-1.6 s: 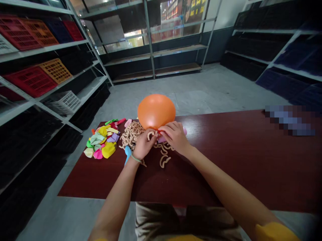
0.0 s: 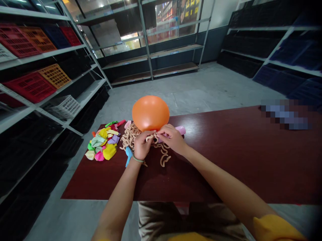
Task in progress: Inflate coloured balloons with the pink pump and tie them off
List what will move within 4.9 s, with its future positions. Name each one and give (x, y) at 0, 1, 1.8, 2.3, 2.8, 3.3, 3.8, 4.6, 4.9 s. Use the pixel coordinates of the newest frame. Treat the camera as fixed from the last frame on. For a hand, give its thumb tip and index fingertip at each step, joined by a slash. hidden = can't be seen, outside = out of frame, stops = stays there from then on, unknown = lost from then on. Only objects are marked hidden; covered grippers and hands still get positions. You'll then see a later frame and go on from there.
orange balloon: (150, 113) (160, 111) (169, 115) stops
light blue balloon: (128, 154) (128, 154) (128, 154) (128, 154) (130, 155) (126, 137) (133, 124) stops
pink hand pump: (170, 135) (170, 135) (170, 135) (170, 135) (170, 135) (163, 139) (176, 130) (174, 133) (173, 133)
tan elastic tie: (151, 137) (149, 131) hidden hidden hidden hidden hidden hidden hidden
left hand: (153, 135)/(155, 133) (149, 129)/(149, 129) (151, 120)/(151, 116) (125, 150)/(125, 148) (135, 158)/(132, 161) (127, 140)/(130, 142) (135, 124)/(136, 122) (137, 125)/(135, 122) (140, 125)/(137, 121)
right hand: (157, 134)/(159, 137) (166, 133)/(162, 131) (170, 129)/(168, 127) (156, 144)/(153, 143) (156, 144)/(153, 141) (169, 137)/(165, 129) (181, 134)/(180, 124) (179, 137)/(178, 126) (179, 137)/(178, 127)

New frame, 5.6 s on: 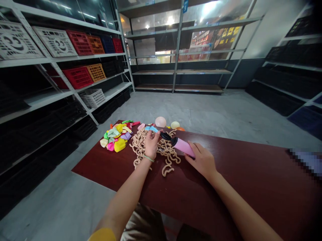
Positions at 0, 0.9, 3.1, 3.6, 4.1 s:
light blue balloon: (151, 129) (140, 128) (149, 112) (119, 107) (120, 119)
pink hand pump: (183, 147) (175, 148) (180, 149) (177, 147) (173, 150)
left hand: (160, 131)/(155, 125) (146, 127)/(149, 128) (161, 126)/(159, 130) (140, 114)/(139, 120) (139, 118)/(137, 124)
right hand: (187, 153)/(188, 141) (180, 155)/(178, 144) (180, 155)/(181, 146) (179, 155)/(178, 146) (176, 158)/(175, 147)

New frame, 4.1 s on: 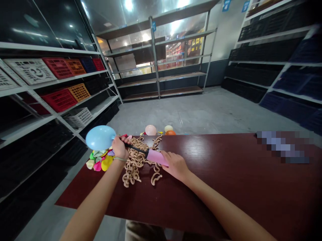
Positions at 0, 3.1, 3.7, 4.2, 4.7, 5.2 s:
light blue balloon: (101, 138) hidden (103, 133) (114, 146) (88, 131) (97, 138)
pink hand pump: (156, 157) (156, 154) (160, 154) (165, 153) (160, 151) (160, 153)
right hand: (164, 163)/(161, 153) (165, 161)/(163, 151) (168, 159)/(165, 149) (172, 157)/(170, 148) (170, 157)/(167, 148) (170, 158)/(167, 149)

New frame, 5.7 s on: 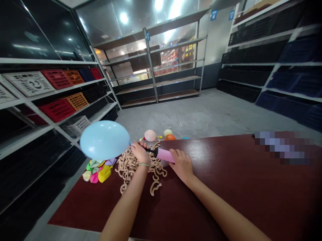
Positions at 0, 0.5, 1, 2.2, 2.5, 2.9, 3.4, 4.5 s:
light blue balloon: (105, 140) (85, 148) (107, 146) (92, 152) (114, 131) (84, 143) (99, 147) (98, 140)
pink hand pump: (165, 155) (158, 159) (161, 157) (162, 156) (166, 155) (159, 157) stops
left hand: (138, 139)/(138, 145) (116, 139)/(115, 142) (137, 144)/(139, 149) (118, 137)/(121, 141) (140, 140)/(142, 144) (113, 132)/(118, 134) (135, 139)/(139, 145) (121, 134)/(123, 138)
right hand: (172, 160)/(170, 151) (168, 164)/(165, 155) (171, 164)/(167, 153) (170, 162)/(167, 153) (172, 160)/(170, 151) (168, 163)/(165, 153) stops

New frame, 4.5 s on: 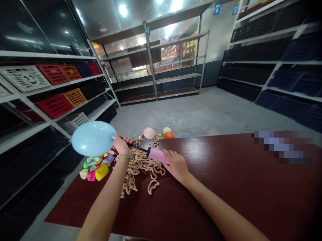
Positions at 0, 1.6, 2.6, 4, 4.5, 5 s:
light blue balloon: (94, 139) (68, 151) (113, 130) (154, 135) (159, 130) (153, 134)
left hand: (118, 132)/(120, 137) (108, 147)/(115, 147) (128, 146)/(132, 154) (140, 149)/(140, 158) (145, 151)/(147, 155) (142, 150)/(144, 155)
right hand: (167, 161)/(164, 151) (165, 161)/(165, 151) (163, 164)/(162, 152) (149, 148)/(143, 147) (153, 149)/(142, 148) (159, 180)/(156, 178)

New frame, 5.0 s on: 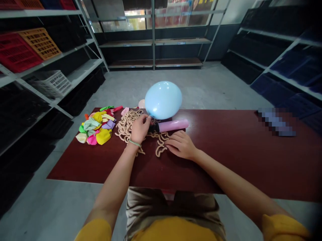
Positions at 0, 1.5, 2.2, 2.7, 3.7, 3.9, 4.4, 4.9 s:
light blue balloon: (164, 100) (165, 101) (153, 95) (141, 84) (148, 93) (145, 99) stops
tan elastic tie: (160, 151) (149, 111) (150, 109) (148, 111) (141, 111) (144, 108) (146, 110) (149, 111)
left hand: (150, 116)/(151, 122) (152, 117)/(151, 117) (144, 112)/(147, 115) (143, 113)/(145, 115) (136, 112)/(136, 112) (139, 113)/(139, 113) (143, 114)/(146, 112) (149, 116)/(149, 121)
right hand: (168, 145)/(165, 143) (153, 103)/(155, 105) (157, 110)/(156, 110) (152, 107)/(150, 108) (145, 108)/(144, 109) (150, 104)/(149, 105) (149, 103)/(146, 105) (149, 106)/(147, 107)

